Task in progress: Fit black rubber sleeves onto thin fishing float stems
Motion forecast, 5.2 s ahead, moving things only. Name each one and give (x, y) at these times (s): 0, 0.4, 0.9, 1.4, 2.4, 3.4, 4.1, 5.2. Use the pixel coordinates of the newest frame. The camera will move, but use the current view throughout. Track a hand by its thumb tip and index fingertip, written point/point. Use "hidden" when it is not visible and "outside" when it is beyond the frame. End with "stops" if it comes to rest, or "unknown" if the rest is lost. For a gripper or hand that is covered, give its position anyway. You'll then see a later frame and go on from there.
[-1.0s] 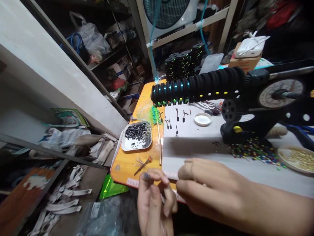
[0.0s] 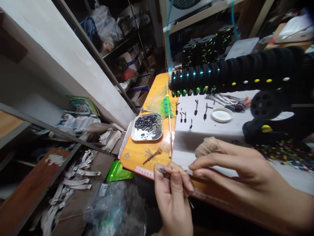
bundle of thin wire stems with grey rubber beads: (164, 172) (161, 173) (165, 172) (158, 187) (156, 153) (163, 166) (173, 180) (189, 210)
bundle of thin wire stems with orange rubber beads: (153, 156) (153, 156) (153, 156) (153, 156) (158, 156) (180, 165) (196, 173) (208, 182)
left hand: (173, 170)/(179, 180) (168, 173)/(175, 180) (173, 171)/(178, 179) (171, 180)/(176, 184) (157, 158)/(157, 162) (186, 168)/(181, 165) (197, 175)/(195, 180) (198, 178)/(203, 179)
right hand: (195, 168)/(191, 175) (197, 166)/(190, 172) (196, 170)/(189, 173) (194, 179)/(194, 180) (203, 168)/(197, 173) (197, 165)/(196, 171) (202, 156)/(202, 167) (212, 162)/(209, 172)

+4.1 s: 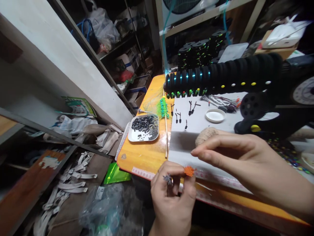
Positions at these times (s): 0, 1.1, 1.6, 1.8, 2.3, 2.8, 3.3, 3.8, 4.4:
bundle of thin wire stems with grey rubber beads: (168, 180) (182, 207) (159, 186) (159, 189) (123, 158) (154, 164) (180, 164) (183, 168) (170, 166)
bundle of thin wire stems with orange rubber beads: (189, 172) (197, 179) (183, 173) (184, 178) (142, 161) (144, 157) stops
left hand: (191, 174)/(189, 178) (191, 176)/(195, 177) (185, 169)/(186, 178) (180, 173)/(183, 181) (143, 161)/(146, 164) (156, 164)/(162, 165) (186, 165)/(189, 164) (184, 181)/(176, 162) (177, 169)/(184, 174)
right hand: (193, 154)/(194, 166) (201, 160)/(200, 170) (192, 167)/(189, 175) (193, 177)/(190, 182) (204, 162)/(199, 175) (192, 161)/(193, 174) (194, 160)/(192, 170) (193, 164)/(189, 174) (192, 163)/(192, 175)

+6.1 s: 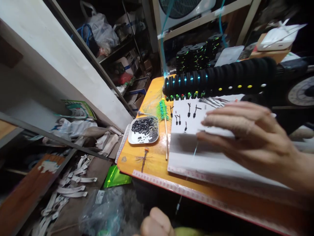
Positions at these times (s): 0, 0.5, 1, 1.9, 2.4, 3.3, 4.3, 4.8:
bundle of thin wire stems with grey rubber beads: hidden hidden hidden (170, 173) (166, 180) (146, 185) (145, 217) outside
right hand: (207, 145)/(196, 148) (206, 217)/(190, 213) (203, 175)/(191, 181) (193, 164)/(193, 177) (191, 172)/(188, 178) (192, 177)/(189, 181) (200, 190)/(202, 204) (206, 200)/(194, 208)

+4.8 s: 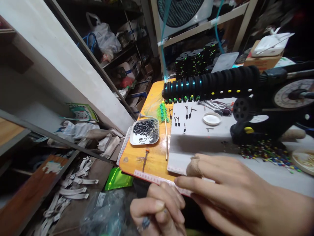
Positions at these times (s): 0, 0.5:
right hand: (200, 192)/(190, 200) (208, 161)/(216, 181)

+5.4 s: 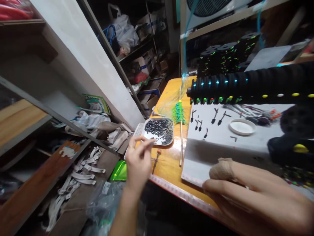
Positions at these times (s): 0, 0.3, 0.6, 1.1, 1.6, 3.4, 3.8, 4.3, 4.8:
bundle of thin wire stems with grey rubber beads: hidden hidden hidden (177, 170) (183, 179) (201, 191) (181, 209) (186, 181) (201, 185)
small black rubber sleeve: hidden hidden (151, 136) (197, 179) (202, 187) hidden hidden hidden hidden
left hand: (151, 144)/(158, 142) (152, 135)/(155, 137) (149, 135)/(152, 136) (198, 179)/(191, 175) (202, 186)/(194, 181) (215, 189)/(221, 203) (198, 207)/(199, 210) (195, 184)/(199, 188) (207, 186)/(212, 196)
right hand: (213, 197)/(202, 195) (212, 178)/(205, 181) (216, 170)/(214, 174) (219, 183)/(223, 195) (223, 193)/(224, 204) (253, 148)/(234, 148) (234, 212)/(198, 198) (223, 194)/(215, 202) (219, 188)/(212, 194)

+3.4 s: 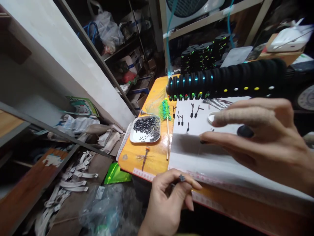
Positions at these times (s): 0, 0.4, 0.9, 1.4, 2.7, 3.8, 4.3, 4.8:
bundle of thin wire stems with grey rubber beads: (181, 179) (160, 197) (168, 172) (181, 174) (193, 198) (190, 197) (180, 175) (158, 180)
left hand: (191, 175)/(198, 187) (174, 192)/(176, 195) (175, 174)/(180, 177) (186, 174)/(191, 182) (183, 188)/(190, 188) (184, 189)/(189, 187) (188, 182)/(193, 187) (169, 180)/(178, 186)
right hand: (220, 136)/(204, 137) (202, 191)/(177, 185) (195, 178)/(189, 186) (193, 174)/(188, 179) (195, 182)/(196, 186) (195, 185)/(197, 188) (198, 183)/(187, 186) (195, 177)/(197, 191)

